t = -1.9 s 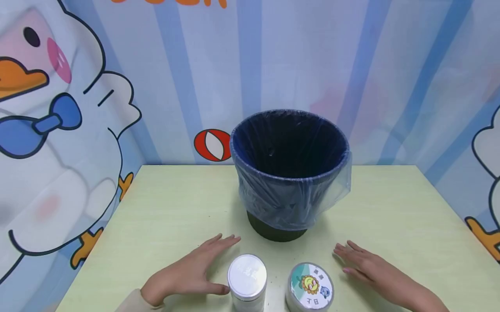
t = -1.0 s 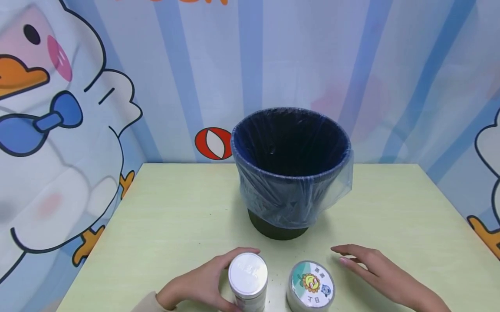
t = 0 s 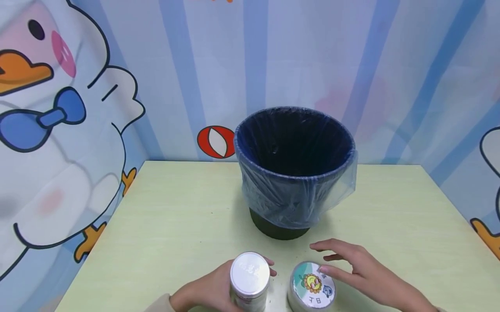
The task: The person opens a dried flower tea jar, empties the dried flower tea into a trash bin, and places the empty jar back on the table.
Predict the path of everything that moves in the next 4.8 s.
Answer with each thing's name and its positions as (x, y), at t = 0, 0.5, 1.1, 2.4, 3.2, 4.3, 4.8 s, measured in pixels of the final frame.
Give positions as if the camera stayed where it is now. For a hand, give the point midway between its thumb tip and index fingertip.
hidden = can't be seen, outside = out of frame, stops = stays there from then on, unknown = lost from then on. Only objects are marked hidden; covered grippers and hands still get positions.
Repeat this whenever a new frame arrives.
clear tea jar with floral label: (251, 294) (251, 294) (252, 293) (255, 291) (260, 280) (271, 252) (276, 252)
round clear and white jar lid: (250, 274) (250, 274) (253, 273) (260, 271) (273, 263) (297, 244) (305, 247)
left hand: (261, 277) (262, 280) (263, 279) (265, 277) (270, 272) (274, 250) (279, 251)
right hand: (309, 249) (292, 254) (261, 259) (248, 273) (260, 264) (287, 247) (296, 248)

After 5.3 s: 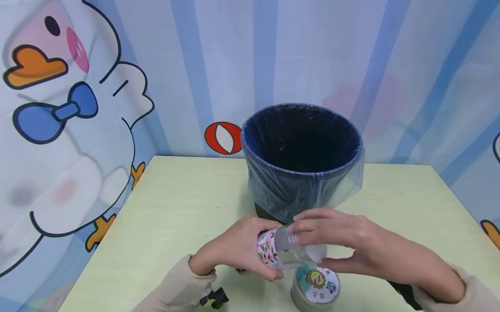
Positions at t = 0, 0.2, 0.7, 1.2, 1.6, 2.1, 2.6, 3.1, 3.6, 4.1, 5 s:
right hand: (300, 251) (300, 259) (300, 254) (302, 236) (301, 237) (300, 238) (302, 232) (301, 236) (300, 237) (300, 240) (301, 245)

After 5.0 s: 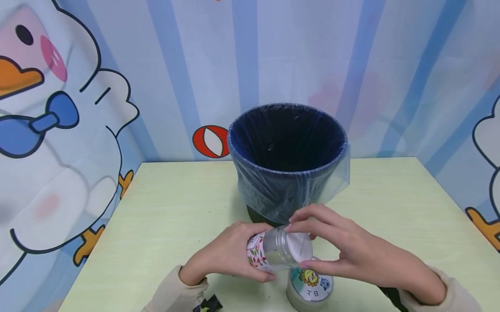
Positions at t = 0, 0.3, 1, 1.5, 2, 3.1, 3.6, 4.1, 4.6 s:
round clear and white jar lid: (298, 245) (297, 246) (297, 251) (296, 255) (296, 258) (298, 257) stops
right hand: (291, 244) (291, 247) (290, 254) (290, 262) (290, 266) (294, 252) (292, 241) (288, 244) (288, 246)

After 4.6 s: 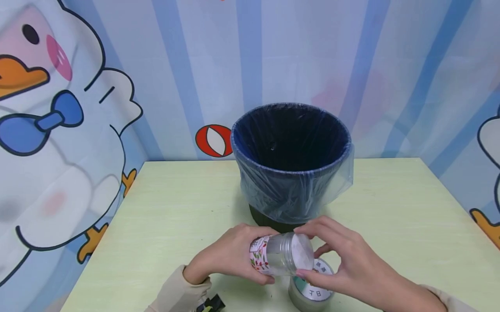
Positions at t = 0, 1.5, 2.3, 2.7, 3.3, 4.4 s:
clear tea jar with floral label: (273, 255) (279, 249) (270, 246) (271, 245) (270, 245) (269, 249)
round clear and white jar lid: (301, 253) (307, 250) (298, 245) (298, 243) (298, 244) (296, 249)
right hand: (291, 246) (298, 249) (290, 238) (291, 238) (289, 235) (287, 246)

